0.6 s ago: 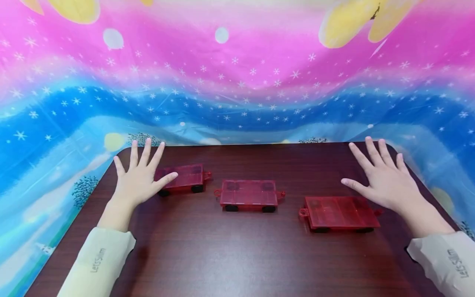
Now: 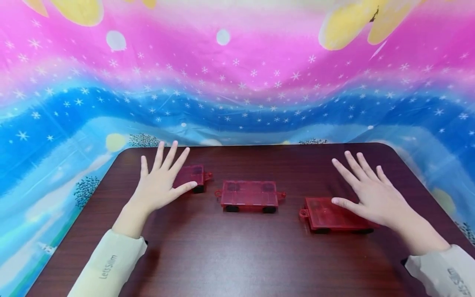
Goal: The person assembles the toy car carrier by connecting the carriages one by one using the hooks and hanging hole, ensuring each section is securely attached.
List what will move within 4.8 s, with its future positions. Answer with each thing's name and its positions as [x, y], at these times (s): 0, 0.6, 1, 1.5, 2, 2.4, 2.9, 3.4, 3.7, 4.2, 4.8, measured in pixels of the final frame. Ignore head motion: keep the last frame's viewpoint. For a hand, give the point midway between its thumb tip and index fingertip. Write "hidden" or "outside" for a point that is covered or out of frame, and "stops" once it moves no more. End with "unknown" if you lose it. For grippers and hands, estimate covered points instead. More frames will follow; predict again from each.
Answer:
translucent red toy carriage: [338, 214] [338, 214] [338, 214] [338, 214] [338, 214] [338, 213] [336, 201] [326, 194] [321, 193] [319, 193] [315, 193]
left hand: [193, 166] [215, 176] [224, 184] [232, 192] stops
right hand: [337, 181] [326, 196] [322, 205] [320, 216] [321, 215] [320, 215] [318, 202] [308, 195] [304, 194] [301, 194] [299, 194]

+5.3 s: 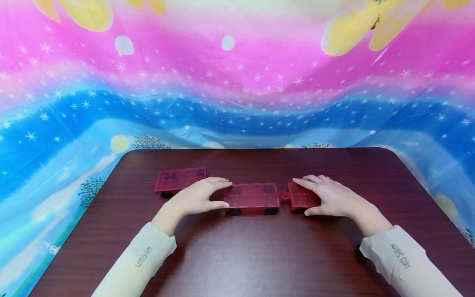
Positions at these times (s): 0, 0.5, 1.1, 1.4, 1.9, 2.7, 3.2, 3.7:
translucent red toy carriage: [181, 181] [181, 181] [182, 181] [182, 180] [182, 182] [182, 192] [184, 195] [185, 195]
left hand: [232, 196] [205, 180] [198, 178] [198, 180] [198, 182] [199, 194] [201, 197] [201, 199]
right hand: [302, 196] [282, 189] [255, 197] [251, 201] [252, 202] unknown

